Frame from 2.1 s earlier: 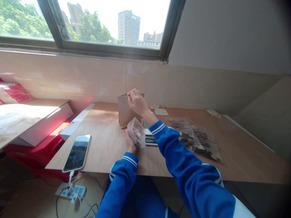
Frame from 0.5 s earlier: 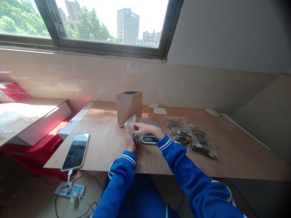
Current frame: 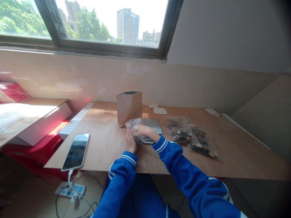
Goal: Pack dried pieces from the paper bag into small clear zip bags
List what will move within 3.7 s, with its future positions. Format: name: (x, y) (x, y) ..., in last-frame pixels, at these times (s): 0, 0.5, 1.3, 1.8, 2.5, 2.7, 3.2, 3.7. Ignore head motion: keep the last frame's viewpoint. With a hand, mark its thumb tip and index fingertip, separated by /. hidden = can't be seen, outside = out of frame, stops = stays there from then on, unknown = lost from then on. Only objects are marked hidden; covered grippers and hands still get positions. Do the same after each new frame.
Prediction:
handful of light dried pieces: hidden hidden (134, 129) (135, 113) (130, 90) hidden hidden hidden
left hand: (127, 129)/(131, 125) (126, 129)/(125, 124) (125, 129)/(126, 125) (124, 130)/(130, 126) (125, 130)/(130, 126) (125, 130)/(130, 126) stops

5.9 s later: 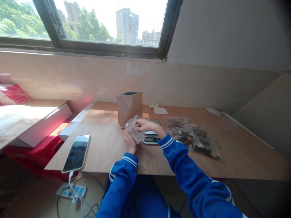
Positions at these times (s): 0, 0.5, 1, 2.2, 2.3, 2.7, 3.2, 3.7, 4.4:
clear zip bag with light dried pieces: (134, 130) hidden hidden hidden (137, 130) (136, 130) (138, 131) (142, 140) (128, 138)
brown dried slices: (137, 125) (136, 94) (133, 92) hidden hidden hidden hidden hidden hidden
right hand: (136, 129)/(134, 129) (137, 94)/(135, 91) (133, 92)/(129, 90) (137, 111)/(137, 106) (137, 116)/(139, 113) (142, 119)/(140, 120) (140, 137)/(142, 131) (149, 141)/(147, 138) (169, 142)/(166, 138)

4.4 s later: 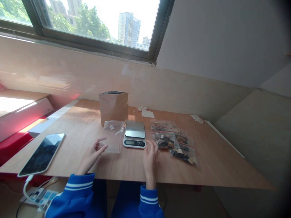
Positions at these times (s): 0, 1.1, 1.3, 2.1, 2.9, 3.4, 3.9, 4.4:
clear zip bag with dark dried pieces: (163, 141) (155, 135) (129, 139) (119, 144) (119, 144) (112, 148) (115, 144) (107, 137)
left hand: (107, 145)/(105, 138) (121, 142)/(124, 138) (117, 138)/(122, 138) (113, 141)/(110, 149) (124, 146)/(125, 151) (114, 146)/(116, 154) (100, 146)/(100, 156) (105, 134)/(114, 131)
right hand: (148, 146)/(146, 142) (161, 145)/(159, 143) (143, 145)/(140, 146) (133, 149)/(130, 150) (127, 146)/(125, 150) (116, 151)/(112, 152) (131, 141)/(131, 143) (119, 129)/(119, 129)

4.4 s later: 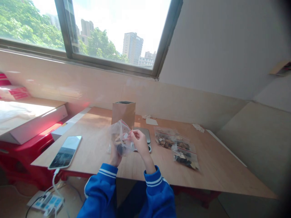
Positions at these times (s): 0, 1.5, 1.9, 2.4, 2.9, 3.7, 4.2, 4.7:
handful of dark brown dried pieces: hidden hidden (121, 135) (125, 124) (131, 108) (122, 102) (125, 104) hidden
right hand: (132, 132)/(131, 132) (118, 135)/(117, 132) (117, 138)/(115, 137) (123, 121)/(122, 121) (133, 103)/(132, 104) (120, 102)/(119, 102) (122, 102)/(122, 104) (121, 103)/(123, 107)

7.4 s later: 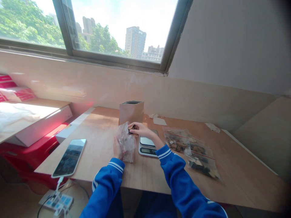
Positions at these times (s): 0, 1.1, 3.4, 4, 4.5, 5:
clear zip bag with dark dried pieces: hidden (126, 137) (126, 137) (129, 138) (138, 152) (124, 149)
dark dried pieces: (131, 130) (136, 103) hidden hidden hidden hidden
right hand: (129, 131)/(128, 128) (132, 102)/(130, 102) (132, 101)/(134, 101) (136, 123)/(137, 122) (149, 145)/(146, 145) (169, 152)/(166, 149)

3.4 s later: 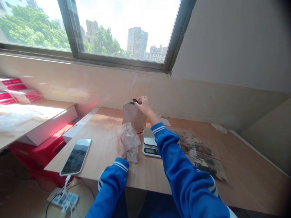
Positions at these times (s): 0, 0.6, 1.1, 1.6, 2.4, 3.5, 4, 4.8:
clear zip bag with dark dried pieces: (130, 137) (133, 138) (142, 152) (128, 149) stops
left hand: (120, 135)/(129, 133) (128, 135)/(129, 131) (140, 141)/(140, 141) (127, 142)/(125, 134) (94, 144)/(74, 144) (90, 152)/(72, 153) (88, 159)/(70, 159) (90, 161)/(75, 158)
right hand: (135, 102)/(137, 101) (140, 124)/(140, 122) (153, 145)/(150, 146) (173, 152)/(170, 149) (170, 154)/(172, 147) (170, 147)/(172, 142) (171, 147)/(171, 146) (171, 148)/(171, 149)

